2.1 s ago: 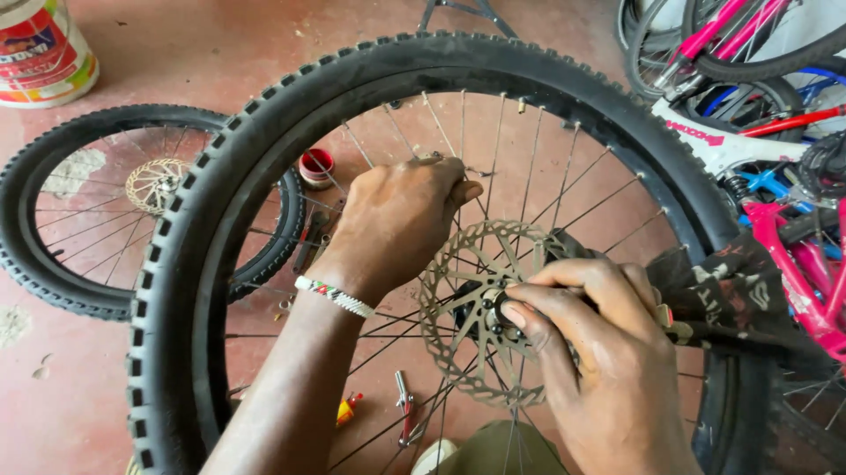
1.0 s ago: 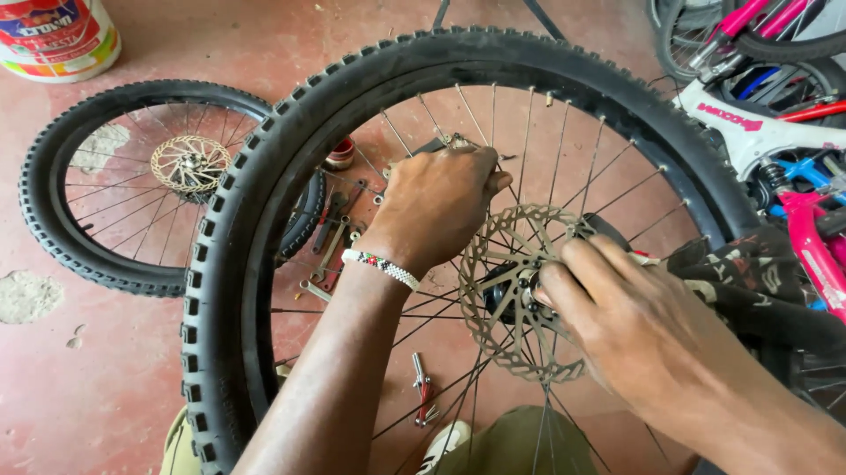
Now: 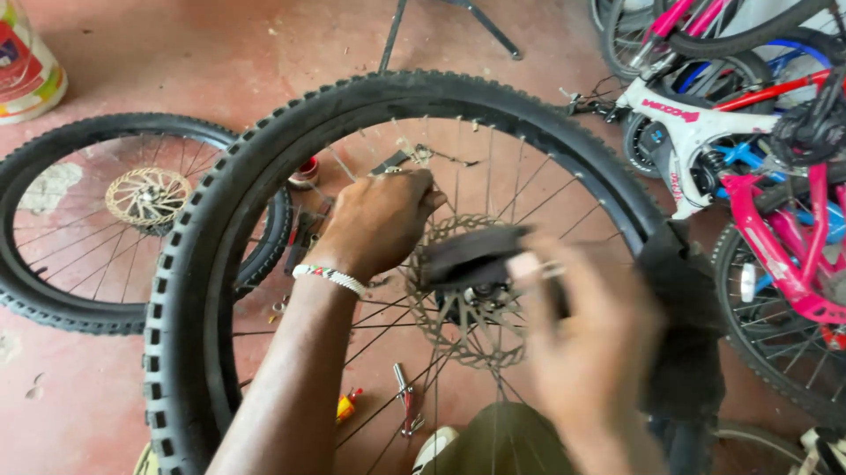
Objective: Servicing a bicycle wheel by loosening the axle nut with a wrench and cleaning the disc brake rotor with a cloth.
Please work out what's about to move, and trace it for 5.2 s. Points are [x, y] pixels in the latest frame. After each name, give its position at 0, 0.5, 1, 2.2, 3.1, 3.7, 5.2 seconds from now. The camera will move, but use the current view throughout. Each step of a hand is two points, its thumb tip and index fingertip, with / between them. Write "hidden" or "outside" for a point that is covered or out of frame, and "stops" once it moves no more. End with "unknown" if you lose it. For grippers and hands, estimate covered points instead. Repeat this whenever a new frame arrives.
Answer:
black cloth with printed lettering: [654, 317] [636, 306] [634, 296] [623, 306] [605, 315] [617, 323] [622, 320]
left hand: [436, 198]/[421, 204] [436, 198]/[418, 207] [431, 204]/[415, 210] [406, 214]/[410, 219] [413, 216]/[410, 219] [413, 220]/[413, 224] [410, 226]/[411, 228]
right hand: [531, 265]/[545, 244] [507, 317]/[500, 296] [507, 299]/[493, 281] [491, 280]/[476, 267] [479, 316]/[465, 285] [472, 278]/[468, 279] [495, 306]/[472, 285]

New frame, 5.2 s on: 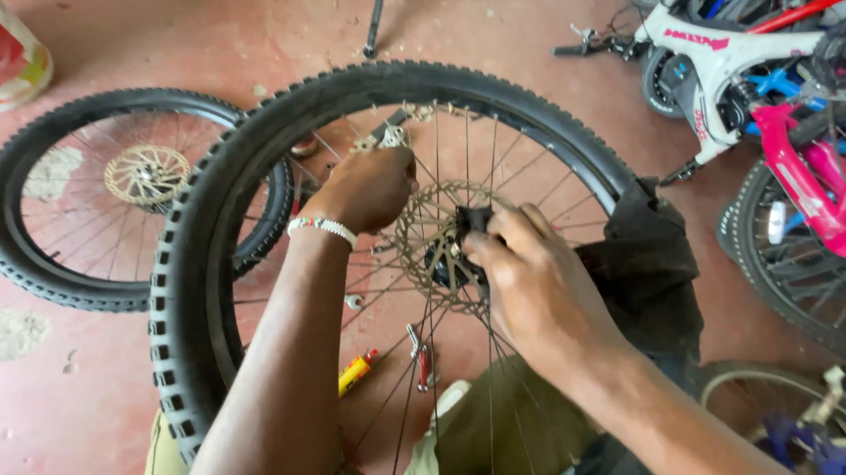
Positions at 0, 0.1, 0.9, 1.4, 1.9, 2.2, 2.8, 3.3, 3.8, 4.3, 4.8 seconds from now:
black cloth with printed lettering: [628, 270] [628, 268] [642, 248] [662, 254] [639, 265] [639, 269] [635, 251] [625, 266] [626, 267] [620, 266] [622, 274]
right hand: [490, 261]/[465, 239] [485, 253]/[461, 231] [481, 245]/[465, 241] [534, 230]/[535, 221] [495, 248]/[485, 241] [488, 227]/[476, 223] [474, 228]/[466, 198] [471, 275]/[455, 247] [498, 279]/[469, 242] [474, 266]/[451, 234] [475, 267]/[455, 234]

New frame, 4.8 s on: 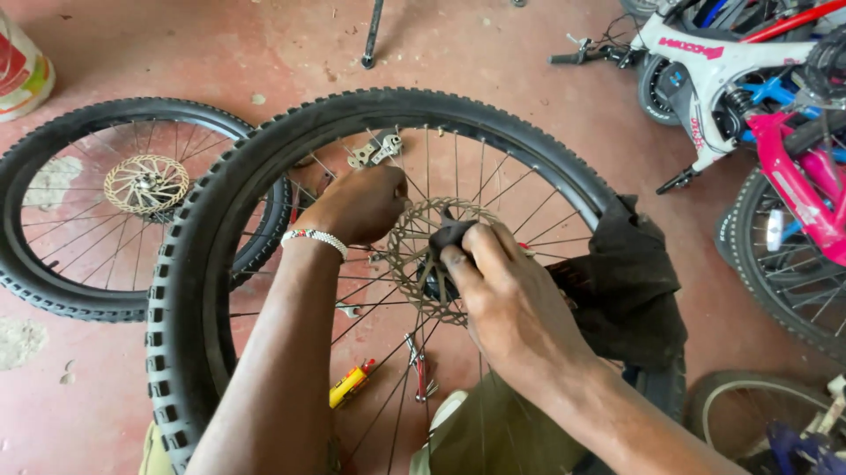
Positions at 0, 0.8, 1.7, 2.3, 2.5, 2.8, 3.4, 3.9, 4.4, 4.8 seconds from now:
black cloth with printed lettering: [613, 285] [615, 282] [631, 268] [625, 260] [624, 249] [602, 306] [614, 311] [621, 261] [622, 277] [622, 254]
right hand: [469, 281]/[448, 249] [454, 260]/[431, 238] [483, 241]/[466, 212] [480, 249]/[471, 226] [482, 246]/[467, 226] [475, 233]/[453, 224] [485, 270]/[504, 272] [486, 261]/[468, 250] [483, 263]/[468, 247] [486, 247]/[469, 244]

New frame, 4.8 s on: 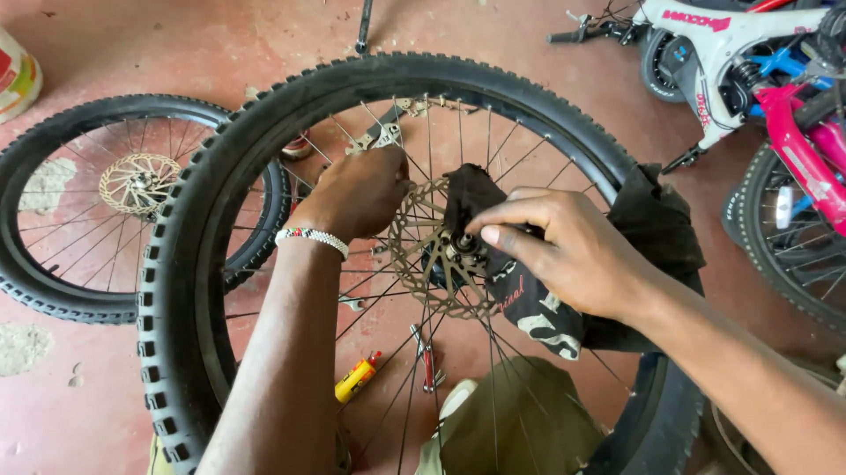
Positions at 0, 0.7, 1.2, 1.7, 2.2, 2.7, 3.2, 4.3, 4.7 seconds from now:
black cloth with printed lettering: [634, 244] [597, 312] [620, 269] [619, 274] [613, 273] [625, 276] [656, 254] [616, 275] [619, 256]
left hand: [403, 188]/[400, 190] [396, 191]/[398, 193] [394, 193]/[396, 194] [390, 189]/[396, 194] [382, 193]/[392, 202] [390, 182]/[403, 182] [390, 185]/[397, 194] [417, 172]/[386, 198] [414, 174]/[385, 204]
right hand: [493, 239]/[475, 237] [496, 226]/[464, 226] [481, 268]/[468, 252] [466, 281]/[450, 242] [455, 285]/[444, 232] [470, 237]/[472, 219] [573, 227]/[588, 220] [481, 289]/[479, 220] [692, 204]/[691, 216]

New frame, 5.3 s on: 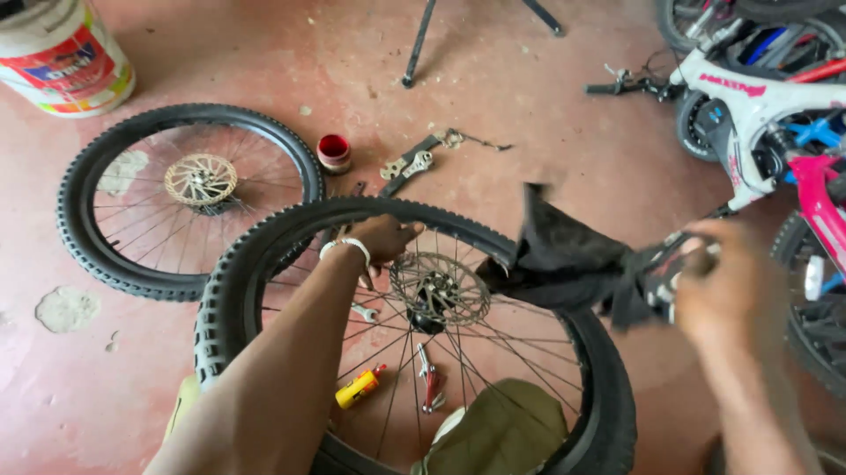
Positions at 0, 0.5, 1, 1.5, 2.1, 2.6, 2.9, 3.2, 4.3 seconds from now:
bicycle wheel with knobby tire and disc rotor: [438, 293] [426, 299] [433, 289] [437, 281] [435, 279] [439, 274] [439, 272] [440, 280] [443, 278]
black cloth with printed lettering: [582, 264] [452, 248] [462, 227] [469, 211] [474, 203] [477, 197] [479, 200] [476, 203] [474, 207]
left hand: [420, 226]/[401, 256] [420, 237]/[397, 268] [415, 233]/[400, 250] [432, 209]/[406, 242] stops
right hand: [685, 271]/[686, 244] [443, 296]/[436, 296] [450, 250]/[460, 236] [448, 288]/[443, 264] [467, 245]/[476, 250] [464, 265]/[456, 254] [452, 273]/[458, 265] [443, 275]/[444, 256] [470, 258]/[468, 270]

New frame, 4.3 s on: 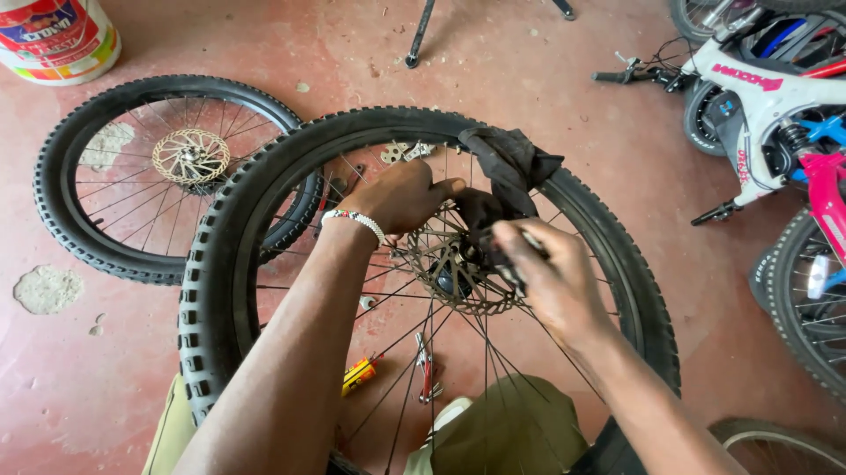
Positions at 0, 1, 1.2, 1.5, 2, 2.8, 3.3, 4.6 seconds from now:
black cloth with printed lettering: [505, 182] [502, 190] [505, 183] [525, 199] [502, 182] [518, 202] [516, 187] [505, 232]
left hand: [457, 182]/[422, 213] [458, 189]/[419, 220] [452, 184]/[418, 221] [443, 183]/[418, 217] [443, 189]/[417, 221] [448, 186]/[411, 206] [444, 185]/[420, 215] [454, 199]/[419, 239]
right hand: [498, 237]/[493, 249] [460, 253]/[464, 234] [489, 248]/[491, 224] [563, 238]/[572, 219] [492, 247]/[483, 238] [479, 283]/[465, 251] [485, 257]/[485, 237] [483, 266]/[482, 292]

